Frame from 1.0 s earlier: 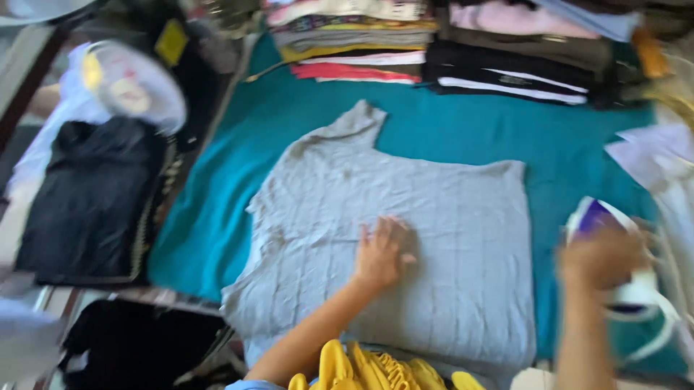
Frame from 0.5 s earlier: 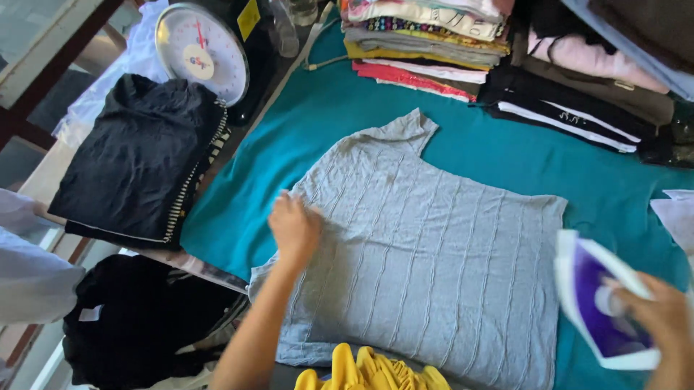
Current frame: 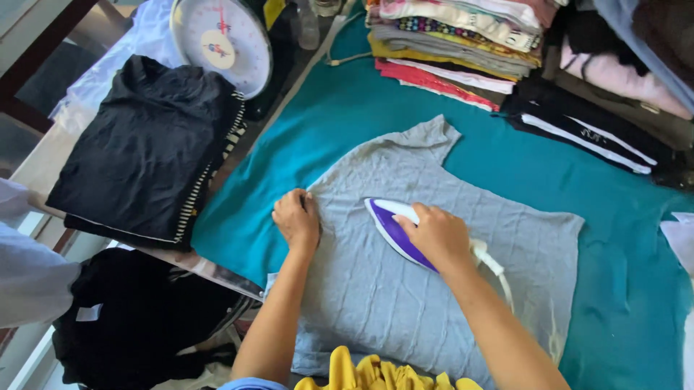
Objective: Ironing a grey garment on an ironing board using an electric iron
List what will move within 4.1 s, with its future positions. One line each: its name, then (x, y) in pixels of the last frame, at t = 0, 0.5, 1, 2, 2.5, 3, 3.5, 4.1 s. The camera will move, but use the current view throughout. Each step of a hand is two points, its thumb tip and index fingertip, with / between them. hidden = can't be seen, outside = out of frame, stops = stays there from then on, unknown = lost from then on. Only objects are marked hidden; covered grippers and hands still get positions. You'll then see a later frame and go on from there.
purple and white electric iron: (410, 233) (380, 186) (418, 205) (401, 179) (535, 257) (524, 239) (471, 202) (561, 293)
grey short-sleeved shirt: (428, 269) (424, 250) (428, 249) (429, 251) (419, 255) (421, 252) (420, 252) (421, 258)
right hand: (397, 226)/(413, 215) (366, 170)/(383, 163) (404, 176)/(424, 179) (387, 162)/(401, 159) (532, 232)/(551, 242) (509, 224)/(528, 224) (459, 184)/(478, 184) (551, 267)/(570, 267)

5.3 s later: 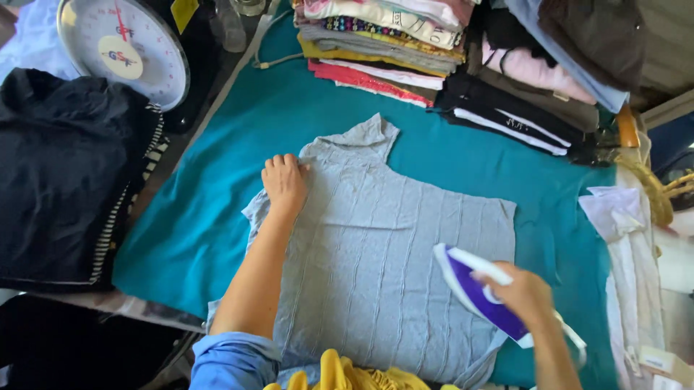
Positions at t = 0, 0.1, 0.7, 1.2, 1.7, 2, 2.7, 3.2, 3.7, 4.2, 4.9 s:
purple and white electric iron: (484, 292) (459, 282) (380, 200) (395, 202) (517, 252) (428, 246) (370, 248) (501, 312) (316, 277) (471, 319) (315, 224)
grey short-sleeved shirt: (382, 260) (385, 259) (387, 242) (383, 239) (382, 253) (373, 255) (374, 254) (370, 258) (372, 260) stops
left hand: (305, 166)/(292, 163) (299, 156)/(291, 159) (301, 149)/(289, 150) (298, 148)/(289, 151) (297, 148)/(290, 148) (256, 194)/(238, 196) (245, 221)/(236, 228) (243, 222)/(236, 227) (235, 222)/(226, 227) (238, 223)/(228, 227) (239, 226)/(230, 230)
right hand: (480, 274)/(489, 270) (450, 274)/(462, 263) (367, 195)/(384, 185) (380, 183)/(403, 185) (511, 224)/(531, 229) (420, 234)/(430, 221) (360, 226)/(363, 214) (499, 288)/(503, 278) (305, 270)/(304, 254) (468, 298)/(469, 285) (303, 205)/(307, 196)

